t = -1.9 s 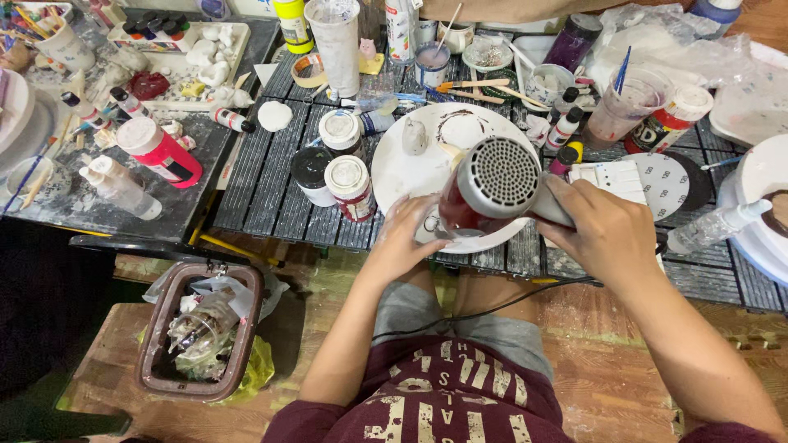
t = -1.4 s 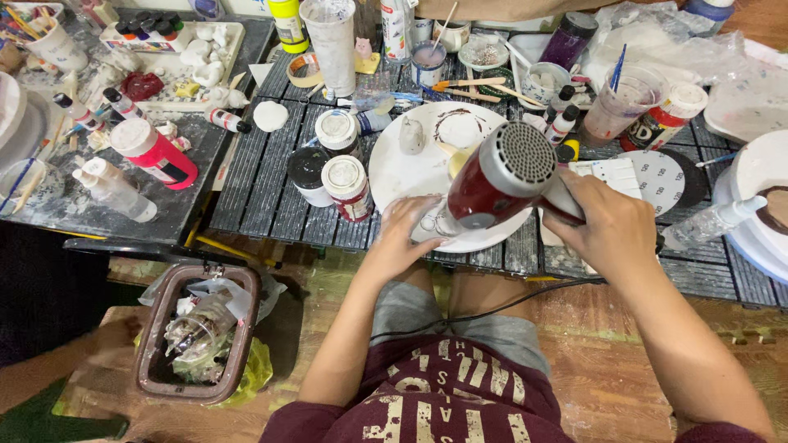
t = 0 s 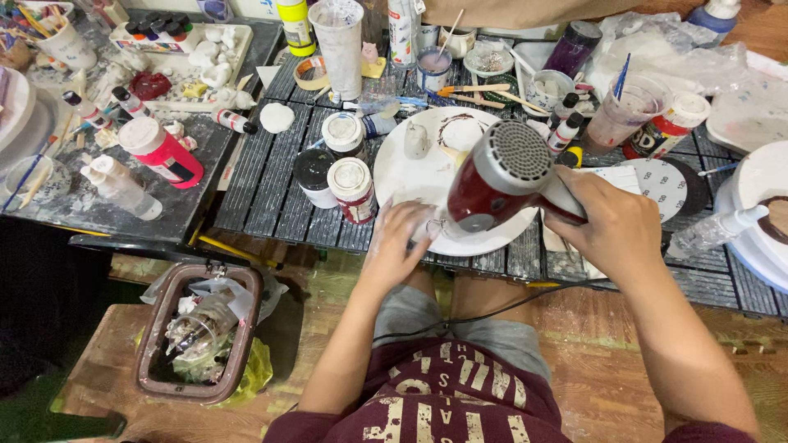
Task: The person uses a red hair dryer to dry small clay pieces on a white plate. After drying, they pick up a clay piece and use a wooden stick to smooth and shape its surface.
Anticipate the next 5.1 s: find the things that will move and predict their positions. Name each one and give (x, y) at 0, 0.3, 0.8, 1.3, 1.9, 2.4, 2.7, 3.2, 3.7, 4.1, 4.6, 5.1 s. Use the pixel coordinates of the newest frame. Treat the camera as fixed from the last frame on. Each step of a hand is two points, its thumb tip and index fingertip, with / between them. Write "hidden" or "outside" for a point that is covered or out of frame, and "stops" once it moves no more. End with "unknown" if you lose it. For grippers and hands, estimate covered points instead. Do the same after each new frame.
red hair dryer: (505, 176) (543, 169) (541, 167) (541, 179) (525, 168) (471, 122) (504, 143) (504, 188) (542, 231) (578, 233) (602, 233) (612, 228)
round clay piece with key ring: (448, 225) (453, 224) (451, 222) (440, 220) (412, 205) (399, 195) (405, 204) (415, 214) (448, 225) (472, 226) (488, 222) (502, 217)
left hand: (431, 236)/(432, 210) (428, 240)/(429, 220) (431, 214)/(430, 202) (443, 202)/(440, 195) (397, 202)/(396, 193) (392, 232)/(387, 224) (403, 239)/(399, 229) (391, 211)/(391, 201) (396, 239)/(391, 218) (414, 258)/(414, 233) (413, 254)/(409, 228) (427, 266)/(422, 241)
right hand: (546, 217)/(558, 170) (569, 217)/(600, 174) (568, 212)/(599, 181) (569, 218)/(598, 191) (545, 213)/(574, 206) (497, 171)/(524, 135) (526, 201)/(554, 163) (521, 230)/(550, 219) (542, 257)/(569, 252) (571, 271)/(598, 289) (586, 272)/(607, 273) (591, 269)/(615, 264)

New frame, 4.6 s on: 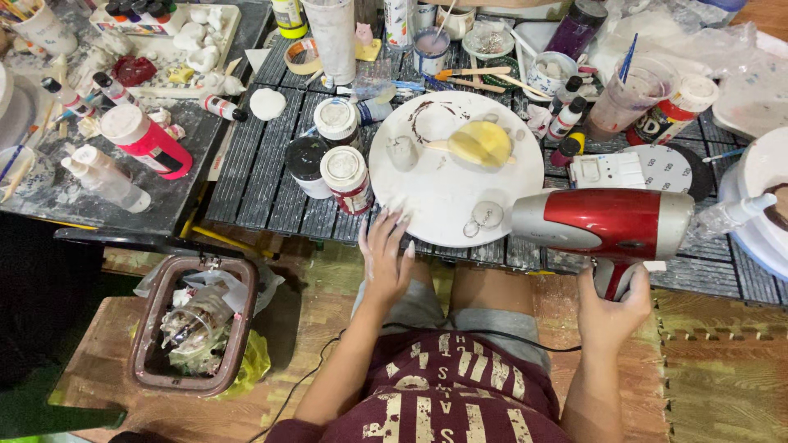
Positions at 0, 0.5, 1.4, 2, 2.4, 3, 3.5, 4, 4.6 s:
red hair dryer: (606, 224) (616, 218) (612, 217) (622, 160) (505, 144) (447, 148) (495, 198) (503, 142) (514, 152)
round clay piece with key ring: (488, 213) (503, 208) (503, 208) (485, 215) (471, 220) stops
left hand: (410, 247)/(406, 220) (426, 258)/(420, 233) (425, 258)/(421, 235) (407, 244)/(401, 214) (396, 241)/(386, 210) stops
right hand: (588, 264)/(610, 265) (594, 261)/(618, 256) (587, 259)/(618, 253) (617, 221)/(649, 204) (559, 191)/(567, 132) (511, 176)/(501, 117) (561, 232)/(554, 177) (553, 191)/(562, 137) (564, 204)/(576, 150)

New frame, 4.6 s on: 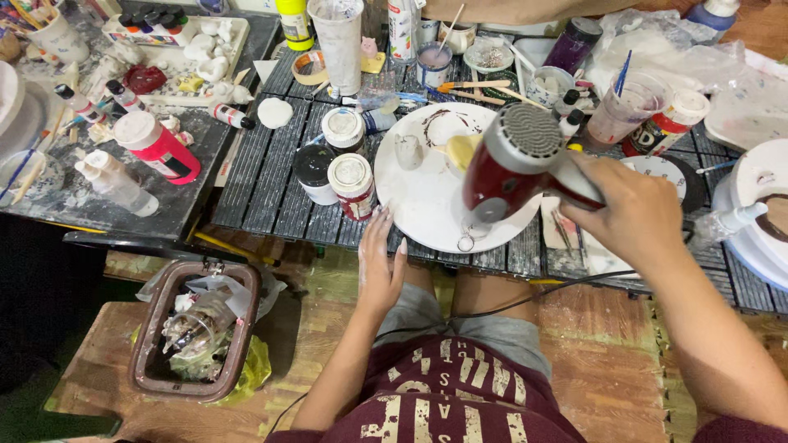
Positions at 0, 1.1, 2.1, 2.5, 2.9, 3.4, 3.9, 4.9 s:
red hair dryer: (515, 160) (510, 144) (559, 301) (504, 310) (464, 313) (434, 293) (467, 292) (596, 183)
round clay piece with key ring: (477, 225) (477, 225) (496, 232) (532, 228) stops
left hand: (403, 245)/(389, 215) (421, 236)/(400, 201) (481, 217)/(480, 202) (465, 284)/(464, 295) (454, 282)/(461, 269) (426, 251)/(441, 248) (448, 253)/(475, 267) (457, 228)/(468, 207)
right hand: (563, 209)/(573, 158) (567, 183)/(573, 127) (565, 288)/(589, 279) (544, 301)/(552, 298) (504, 345)/(511, 323) (455, 349)/(477, 318) (488, 338)/(489, 315) (614, 230)/(606, 249)

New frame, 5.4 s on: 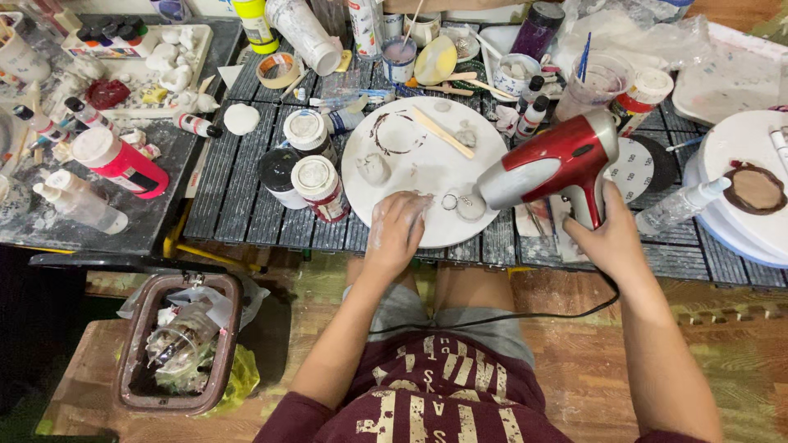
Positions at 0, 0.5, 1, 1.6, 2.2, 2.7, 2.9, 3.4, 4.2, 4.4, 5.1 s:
red hair dryer: (554, 160) (505, 145) (513, 150) (495, 182) (559, 128) (530, 137) (546, 136) (582, 134) (509, 133) (490, 133) (417, 135)
round clay piece with key ring: (470, 206) (470, 206) (470, 206) (470, 206) (470, 206) (470, 206) (466, 213) (462, 218) stops
left hand: (420, 219)/(426, 199) (407, 231)/(408, 210) (402, 232)/(404, 214) (421, 226)/(426, 192) (409, 228)/(417, 205) (413, 223)/(408, 198) (439, 231)/(431, 212) (459, 202)/(458, 189) (420, 239)/(426, 217) (391, 228)/(391, 209) (383, 225)/(379, 211)
right hand: (565, 222)/(590, 179) (559, 199)/(567, 144) (565, 201)/(570, 141) (548, 218)/(549, 162) (591, 184)/(616, 136) (571, 181)/(583, 133) (577, 184)/(594, 138) (598, 190)/(629, 146) (547, 184)/(568, 131) (536, 182)/(546, 125) (471, 152)/(454, 100)

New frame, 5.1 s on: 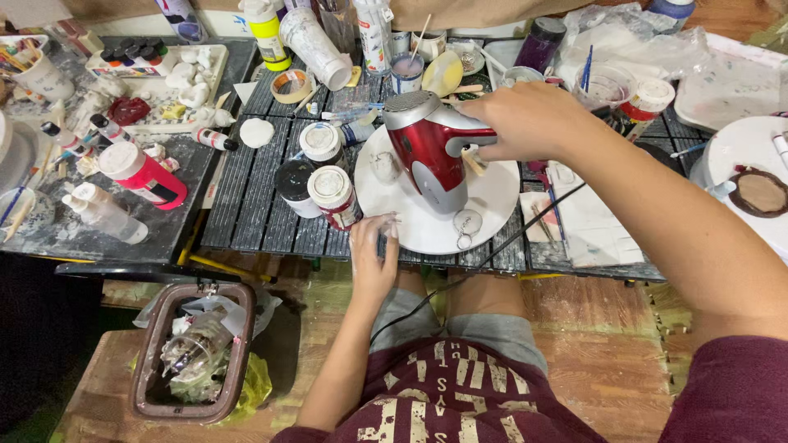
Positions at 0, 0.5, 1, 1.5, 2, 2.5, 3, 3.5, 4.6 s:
red hair dryer: (427, 145) (520, 135) (590, 220) (600, 242) (588, 242) (561, 273) (557, 262) (589, 214) (646, 229)
round clay piece with key ring: (468, 221) (468, 221) (491, 211) (500, 202) (501, 200) (501, 200) (506, 189) (512, 170) (499, 203)
left hand: (394, 232)/(390, 218) (427, 251)/(419, 222) (436, 260)/(440, 240) (448, 267)/(449, 248) (450, 260)/(452, 241) (479, 224)/(475, 195) (483, 176)/(483, 154) (484, 238)/(486, 213) (506, 218)/(492, 181)
right hand: (479, 160)/(462, 112) (567, 173)/(571, 128) (596, 258)/(632, 242) (585, 267)/(629, 256) (574, 266)/(609, 256) (552, 269)/(589, 254) (551, 269)/(596, 254) (581, 242)/(635, 229) (605, 275)/(652, 260)

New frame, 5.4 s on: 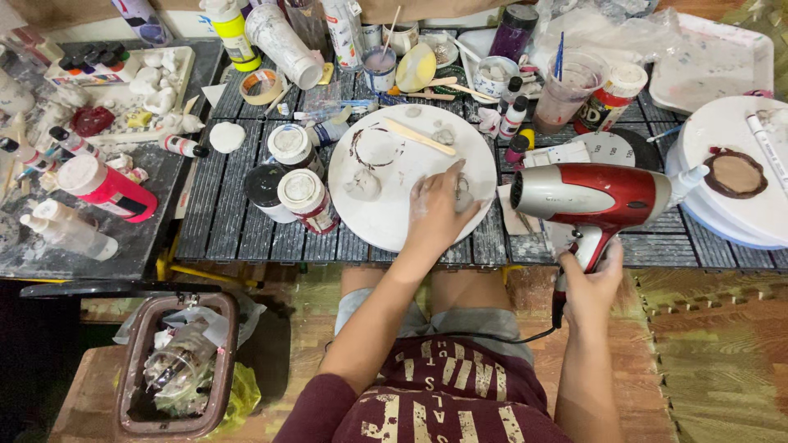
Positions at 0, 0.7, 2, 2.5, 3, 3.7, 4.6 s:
red hair dryer: (591, 196) (580, 195) (580, 192) (565, 156) (524, 150) (516, 141) (447, 129)
round clay piece with key ring: (462, 194) (461, 202) hidden (451, 208) (452, 209) (448, 210) (425, 219)
left hand: (480, 206)/(462, 161) (470, 216)/(469, 176) (473, 210)/(474, 205) (430, 195)/(422, 182) (420, 197)/(418, 182) (424, 211)/(425, 191) (406, 226)/(410, 211)
right hand: (563, 251)/(593, 229) (557, 251)/(583, 226) (557, 250)/(588, 231) (547, 221)/(581, 185) (556, 203)/(586, 154) (546, 184)/(568, 135) (497, 160)/(494, 116)

